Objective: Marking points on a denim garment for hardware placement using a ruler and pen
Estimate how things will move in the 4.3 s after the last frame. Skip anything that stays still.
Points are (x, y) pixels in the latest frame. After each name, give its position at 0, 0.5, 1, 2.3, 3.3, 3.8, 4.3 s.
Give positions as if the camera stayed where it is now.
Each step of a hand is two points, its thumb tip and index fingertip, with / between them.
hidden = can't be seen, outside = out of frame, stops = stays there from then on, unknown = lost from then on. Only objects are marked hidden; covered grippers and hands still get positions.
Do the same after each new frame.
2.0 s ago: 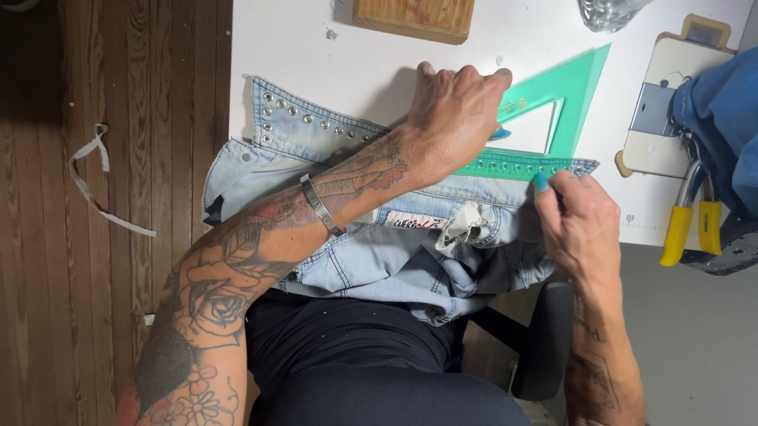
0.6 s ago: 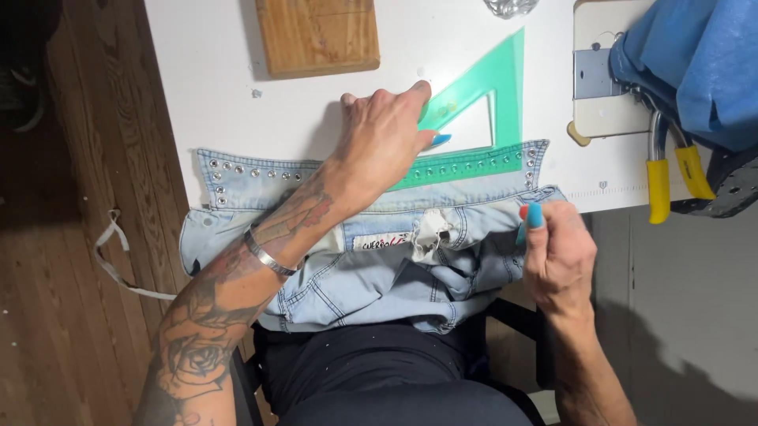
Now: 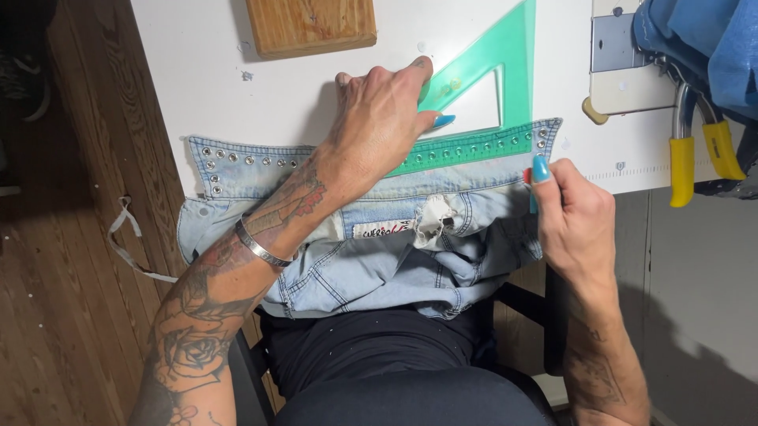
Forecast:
green triangular set square: (480, 106) (475, 106) (475, 108) (473, 114) (479, 93) (477, 89) (478, 68)
red tailor's chalk: (527, 176) hidden hidden (598, 136) stops
left hand: (434, 119)/(413, 97) (436, 118)/(411, 94) (438, 119)/(421, 90) (433, 120)/(424, 95) (439, 114)/(418, 90) (439, 111)/(424, 73) (445, 84)/(421, 74)
right hand: (538, 170)/(538, 193) (500, 160)/(518, 178) (620, 137)/(632, 160) outside unknown

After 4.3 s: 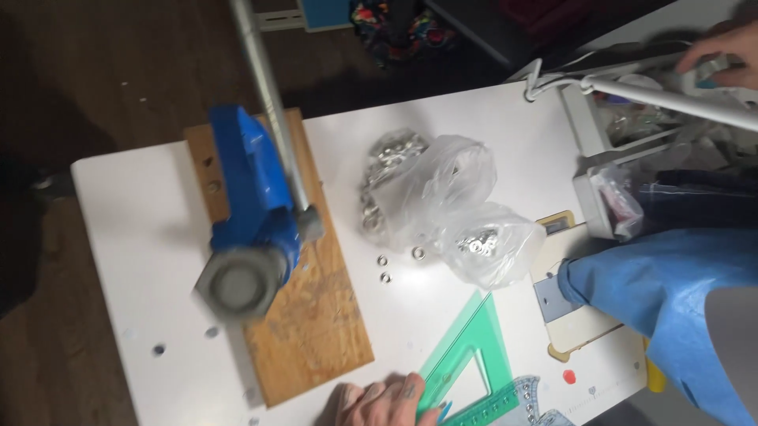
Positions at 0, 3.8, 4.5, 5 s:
left hand: (444, 403)/(416, 381) outside/(431, 416) outside/(451, 394) outside/(443, 407)
right hand: (712, 86)/(682, 76) outside outside outside

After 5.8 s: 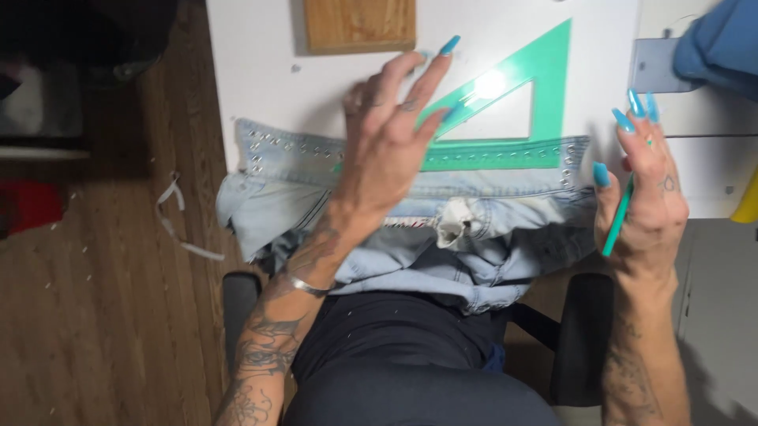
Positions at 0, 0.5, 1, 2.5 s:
green pen: (623, 207) (560, 214) (561, 208) (612, 213)
studded light denim garment: (405, 225) (404, 231) (406, 224) (425, 216)
left hand: (451, 115)/(442, 58) (291, 205)/(257, 151) (312, 200)/(255, 146) (483, 200)/(503, 149)
right hand: (609, 170)/(626, 131) (534, 192)/(560, 136) (531, 183)/(564, 122) (586, 181)/(581, 158)

